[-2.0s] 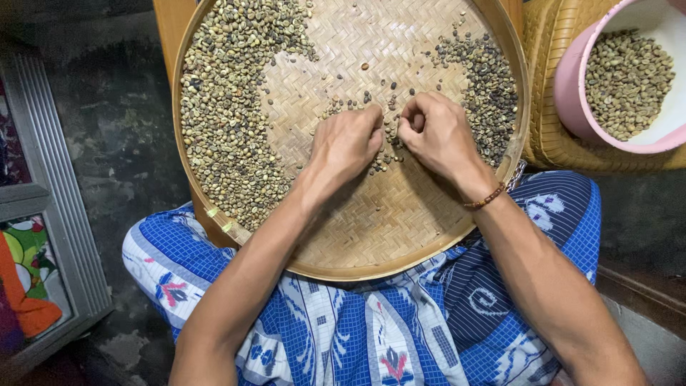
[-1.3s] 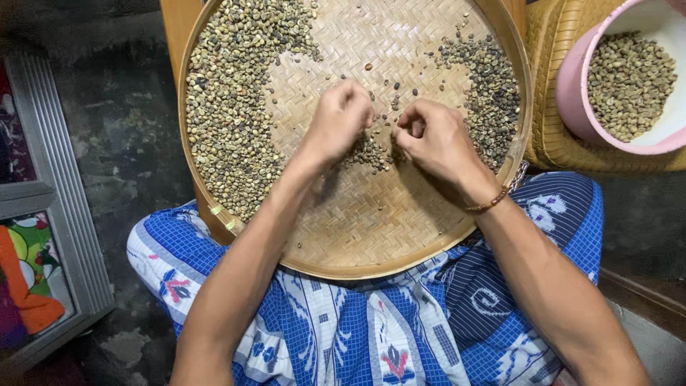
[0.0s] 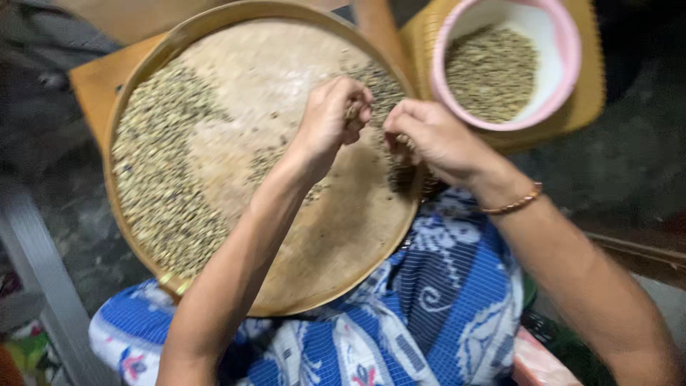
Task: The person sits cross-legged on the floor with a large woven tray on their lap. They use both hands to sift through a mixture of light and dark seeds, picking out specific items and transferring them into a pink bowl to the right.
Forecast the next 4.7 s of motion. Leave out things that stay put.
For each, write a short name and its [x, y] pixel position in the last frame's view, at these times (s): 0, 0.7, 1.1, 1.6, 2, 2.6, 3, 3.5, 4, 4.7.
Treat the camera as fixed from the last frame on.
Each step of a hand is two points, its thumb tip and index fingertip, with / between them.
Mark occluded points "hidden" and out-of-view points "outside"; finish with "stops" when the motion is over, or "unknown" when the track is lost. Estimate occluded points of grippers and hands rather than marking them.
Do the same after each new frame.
left hand: [353, 86]/[365, 102] [507, 1]/[518, 18] [247, 117]/[289, 123] [268, 175]/[267, 171] [270, 173]/[266, 172] [265, 168]/[260, 167] [273, 163]/[272, 162] [264, 164]/[262, 162] [279, 166]/[278, 167] [246, 151]/[248, 154]
right hand: [393, 122]/[390, 130] [519, 60]/[527, 36] [322, 175]/[314, 143] [296, 206]/[289, 153] [307, 185]/[303, 169] [289, 167]/[285, 157] [298, 143]/[299, 140] [293, 149]/[294, 147] [291, 155]/[290, 149] [312, 155]/[314, 150]

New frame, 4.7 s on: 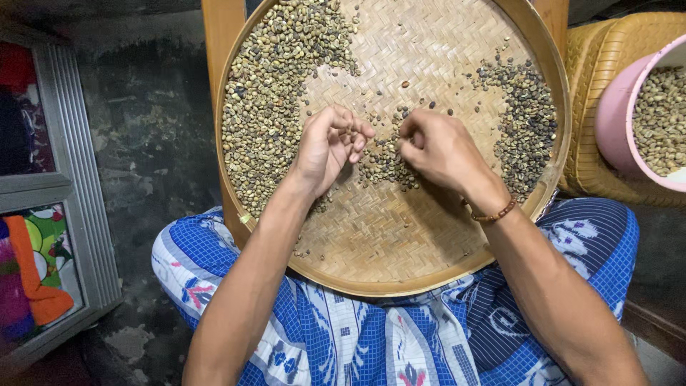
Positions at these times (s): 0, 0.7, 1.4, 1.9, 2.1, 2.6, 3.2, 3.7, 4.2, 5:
left hand: [348, 117]/[349, 122] [371, 142]/[373, 139] [358, 131]/[359, 124] [351, 116]/[353, 118] [349, 134]/[355, 128] [358, 128]/[359, 130] [372, 127]/[373, 127] [370, 114]/[372, 119] [393, 145]/[395, 143] [388, 136]/[385, 134]
right hand: [406, 145]/[409, 140] [400, 133]/[406, 130] [434, 102]/[438, 101] [412, 135]/[412, 138] [414, 124]/[412, 124] [414, 137]/[414, 137] [431, 118]/[431, 113] [419, 142]/[419, 140] [427, 135]/[429, 135] [423, 135]/[422, 129]

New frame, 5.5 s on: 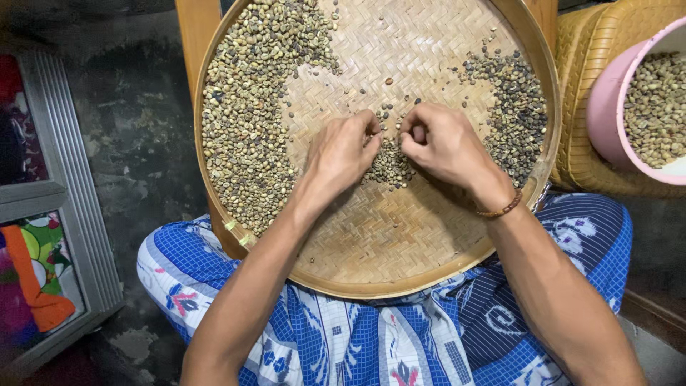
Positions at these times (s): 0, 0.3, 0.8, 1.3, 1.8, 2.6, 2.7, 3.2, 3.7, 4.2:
handful of pale coffee beans: hidden [444, 113] [426, 126] [433, 129] [433, 123] [426, 132] [428, 130] hidden hidden hidden
left hand: [371, 134]/[373, 134] [375, 137]/[377, 139] [378, 124]/[379, 121] [379, 137]/[385, 132] [377, 124]/[381, 128] [364, 141]/[365, 140] [364, 141]/[363, 143] [348, 114]/[349, 120] [352, 155]/[352, 149] [350, 159]/[352, 155]
right hand: [411, 136]/[413, 135] [426, 118]/[424, 114] [413, 122]/[414, 122] [412, 133]/[409, 130] [417, 126]/[412, 126] [408, 137]/[409, 132] [410, 133]/[410, 126] [383, 144]/[387, 138] [409, 125]/[410, 127] [388, 152]/[388, 148]

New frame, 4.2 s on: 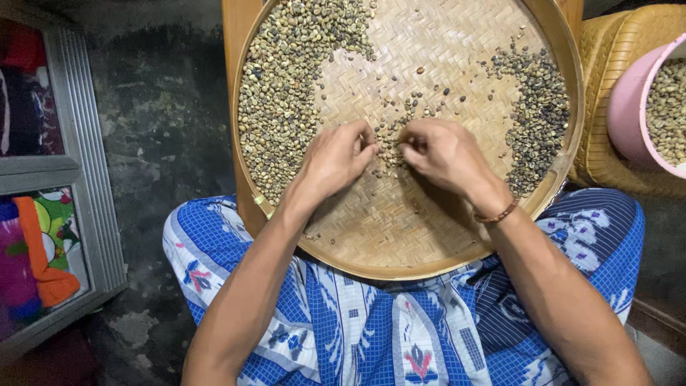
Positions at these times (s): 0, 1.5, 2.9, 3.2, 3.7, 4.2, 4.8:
handful of pale coffee beans: hidden hidden [358, 137] [375, 128] hidden hidden [440, 133]
handful of pale coffee beans: hidden hidden hidden [432, 130] [414, 140] [445, 143] [492, 148]
left hand: [367, 150]/[369, 147] [373, 144]/[374, 143] [365, 115]/[371, 123] [383, 131]/[379, 129] [377, 140]/[374, 131] [377, 138]/[374, 141] [442, 107]/[449, 118]
right hand: [405, 146]/[404, 142] [400, 141]/[404, 138] [401, 149]/[408, 144] [413, 131]/[414, 126] [403, 140]/[409, 138] [415, 134]/[414, 129] [501, 122]/[498, 136]

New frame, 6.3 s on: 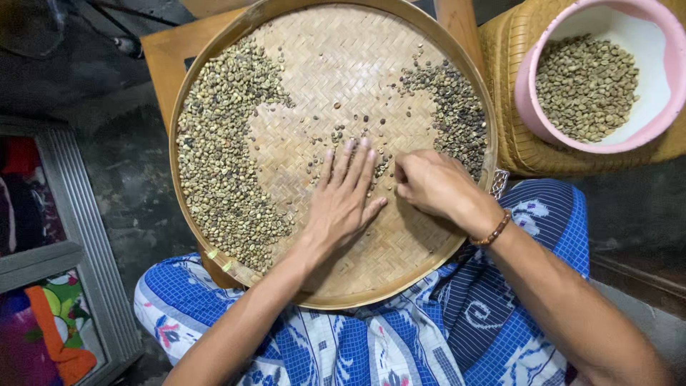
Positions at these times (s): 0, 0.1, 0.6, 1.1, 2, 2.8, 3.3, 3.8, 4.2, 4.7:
left hand: [387, 196]/[370, 147] [379, 190]/[354, 142] [365, 178]/[362, 158] [373, 198]/[363, 194] [354, 173]/[355, 167] [347, 168]/[348, 168] [348, 177]/[347, 187] [345, 159]/[346, 163] [357, 177]/[358, 181] [360, 176]/[359, 176]
right hand: [401, 184]/[406, 178] [401, 188]/[405, 182] [400, 184]/[400, 179] [400, 161]/[399, 157] [375, 176]/[379, 167] [372, 170]/[373, 164] [373, 169]/[375, 162] [382, 168]/[384, 164] [386, 165]/[388, 161] [368, 162]/[373, 155]

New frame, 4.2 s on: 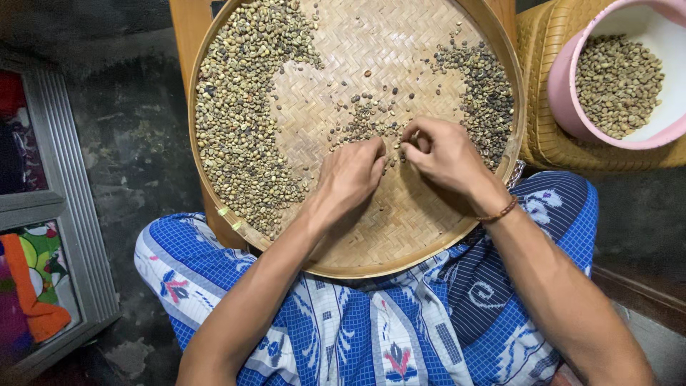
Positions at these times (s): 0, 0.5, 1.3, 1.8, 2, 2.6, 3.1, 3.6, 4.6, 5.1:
handful of pale coffee beans: hidden hidden hidden hidden hidden hidden [425, 134] [425, 128] [423, 129] [443, 121]
left hand: [376, 155]/[376, 159] [380, 155]/[378, 155] [373, 140]/[371, 141] [361, 125]/[359, 124] [366, 131]/[369, 127] [368, 133]/[370, 141] [356, 127]/[358, 132] [383, 137]/[380, 140] [377, 120]/[378, 123] [372, 127]/[371, 129]
right hand: [406, 147]/[409, 143] [389, 141]/[395, 135] [392, 136]/[389, 127] [414, 119]/[415, 116] [395, 134]/[391, 125] [413, 131]/[414, 126] [409, 143]/[413, 140] [414, 130]/[414, 126] [409, 132]/[411, 131] [420, 123]/[419, 123]

